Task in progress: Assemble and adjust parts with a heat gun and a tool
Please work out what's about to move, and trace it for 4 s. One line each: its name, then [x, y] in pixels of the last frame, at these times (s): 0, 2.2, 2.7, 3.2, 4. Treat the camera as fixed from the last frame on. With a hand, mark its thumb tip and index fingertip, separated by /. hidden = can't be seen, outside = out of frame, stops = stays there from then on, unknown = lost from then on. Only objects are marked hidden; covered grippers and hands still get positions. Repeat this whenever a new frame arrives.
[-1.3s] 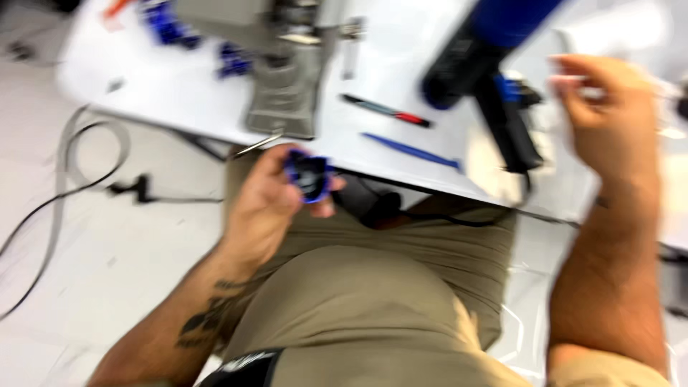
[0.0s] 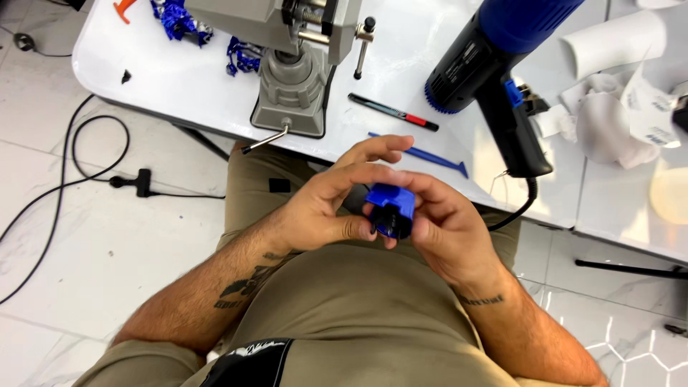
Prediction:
blue wrapped plastic cover: [390, 210] hidden hidden outside [397, 237]
left hand: [373, 234]/[390, 177] [358, 225]/[355, 217] [357, 224]/[354, 216] [357, 225]/[352, 217] [403, 257]/[412, 202]

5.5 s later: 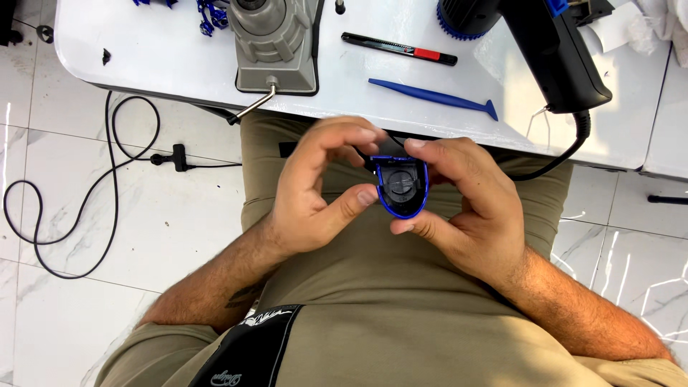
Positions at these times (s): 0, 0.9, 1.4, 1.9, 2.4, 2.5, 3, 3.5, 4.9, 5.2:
blue wrapped plastic cover: [401, 186] [399, 182] [392, 173] [388, 181] [350, 174] [341, 178] [353, 162] [360, 177] [365, 168] [369, 171]
black plastic insert: [591, 11] [591, 11] [591, 11] [591, 11] [591, 11] outside [520, 162] [401, 181] [382, 197] [382, 201]
left hand: [374, 191]/[376, 145] [378, 194]/[376, 191] [349, 162]/[376, 177] [391, 210]/[395, 149] [378, 196]/[366, 153] [375, 197]/[363, 139] [371, 192]/[365, 128] [365, 201]/[375, 149] [388, 220]/[376, 145] [394, 235]/[379, 145]
right hand: [391, 230]/[412, 151] [385, 204]/[420, 138] [401, 199]/[413, 156] [427, 205]/[453, 143] [583, 29]/outside [586, 15]/outside [539, 185]/[587, 120] [405, 193]/[413, 158] [408, 193]/[392, 200] [403, 201]/[394, 196]

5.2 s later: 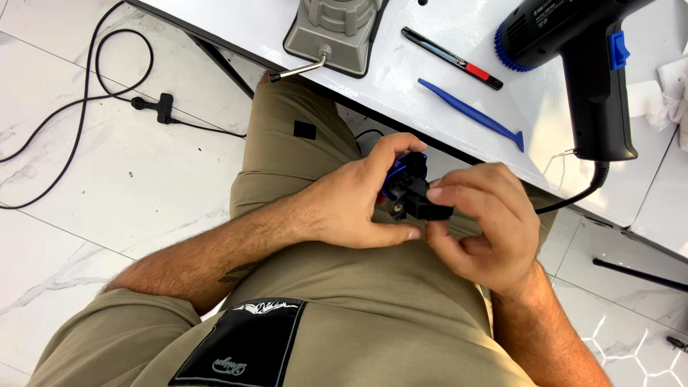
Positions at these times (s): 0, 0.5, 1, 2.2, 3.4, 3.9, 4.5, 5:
blue wrapped plastic cover: [405, 169] [388, 185] [382, 183] [381, 177] [386, 154] [384, 156] [391, 166] [394, 173]
black plastic insert: [417, 201] [417, 172] [417, 172] [415, 182] [408, 186] [411, 187] [427, 196] [443, 194]
left hand: [415, 237]/[421, 147] [403, 211]/[412, 169] [399, 208]/[407, 174] [398, 205]/[408, 169] [400, 207]/[403, 129] [405, 210]/[407, 132] [410, 216]/[405, 142] [399, 195]/[406, 157]
right hand: [437, 206]/[436, 199] [424, 184]/[435, 148] [423, 185]/[431, 148] [420, 192]/[431, 166] [417, 216]/[430, 182] [423, 206]/[426, 189] [402, 223]/[420, 187] [425, 206]/[437, 184]

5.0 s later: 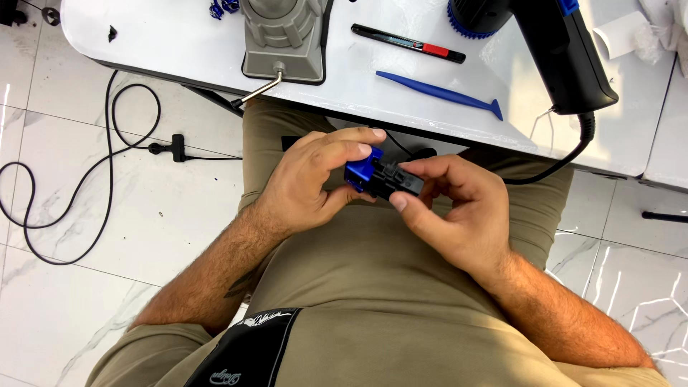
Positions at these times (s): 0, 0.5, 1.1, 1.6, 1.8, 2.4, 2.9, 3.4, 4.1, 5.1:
blue wrapped plastic cover: [362, 169] [355, 178] [359, 176] [356, 172] [349, 179] [354, 175] [363, 169] [368, 164] [383, 171] [380, 177]
black plastic insert: [394, 182] [390, 194] [382, 202] [379, 197] [359, 209] [358, 203] [363, 197] [388, 175] [396, 176] [396, 190]
left hand: [376, 188]/[366, 151] [356, 173]/[358, 174] [375, 229]/[363, 164] [384, 219]/[351, 145] [396, 220]/[350, 150] [383, 230]/[362, 151] [362, 254]/[366, 134] [384, 206]/[365, 128] [380, 202]/[384, 126] [376, 205]/[377, 138]
right hand: [397, 195]/[406, 170] [388, 207]/[404, 184] [361, 231]/[398, 194] [364, 230]/[392, 186] [364, 249]/[378, 198] [392, 228]/[401, 172] [383, 228]/[388, 153] [395, 199]/[383, 136] [397, 187]/[383, 140] [393, 221]/[386, 144]

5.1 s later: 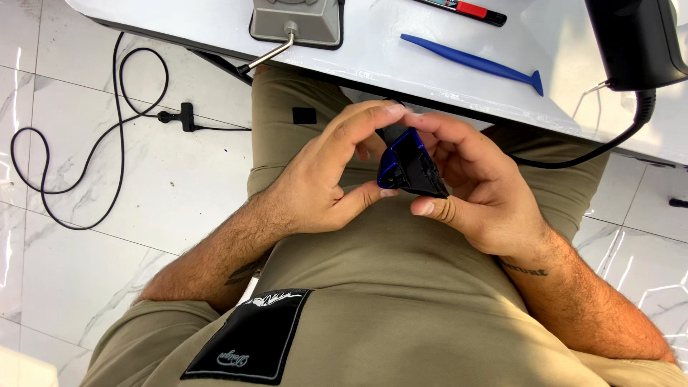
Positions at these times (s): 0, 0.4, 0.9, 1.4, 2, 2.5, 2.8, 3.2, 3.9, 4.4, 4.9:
blue wrapped plastic cover: [401, 157] [401, 144] [397, 146] [417, 146] [413, 150] [412, 145] [415, 151] [414, 155] [414, 159] [413, 172] [386, 174]
black plastic insert: [419, 172] [406, 167] [393, 164] [425, 168] [415, 178] [422, 157] [421, 162] [416, 158] [413, 148] [398, 162] [385, 159]
left hand: [394, 188]/[401, 112] [376, 176]/[396, 107] [364, 167]/[381, 103] [392, 180]/[380, 137] [382, 178]/[376, 148] [401, 177]/[387, 127] [402, 178]/[390, 131] [404, 178]/[392, 128] [394, 178]/[378, 122] [396, 199]/[372, 174] [404, 211]/[411, 124]
right hand: [414, 208]/[410, 119] [400, 195]/[412, 113] [389, 199]/[409, 118] [433, 205]/[428, 117] [418, 224]/[429, 132] [443, 186]/[423, 117] [437, 197]/[435, 128] [442, 196]/[438, 132] [409, 189]/[435, 136] [408, 198]/[419, 150] [411, 188]/[387, 155]

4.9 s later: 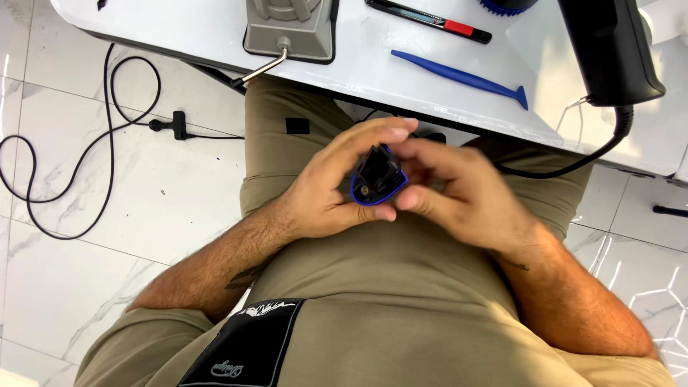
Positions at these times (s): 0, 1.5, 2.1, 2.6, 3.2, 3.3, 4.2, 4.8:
blue wrapped plastic cover: [378, 185] [374, 217] [372, 225] [372, 227] [376, 223] [377, 226] [373, 228] [378, 237]
black plastic insert: [377, 170] [382, 206] [385, 216] [385, 217] [384, 213] [386, 215] [385, 217] [391, 227]
blue plastic pry tool: [460, 76] [505, 248] [488, 256] [475, 261] [509, 230] [501, 226] [471, 231] [489, 229]
left hand: [396, 220]/[402, 137] [411, 237]/[399, 199] [406, 240]/[396, 207] [400, 241]/[389, 209] [410, 245]/[396, 205] [409, 247]/[395, 208] [404, 244]/[389, 211] [406, 251]/[393, 218]
right hand: [403, 198]/[379, 165] [464, 243]/[447, 228] [442, 245]/[432, 234] [422, 244]/[415, 234] [464, 236]/[453, 217] [451, 238]/[438, 222] [409, 243]/[414, 226] [434, 243]/[428, 227]

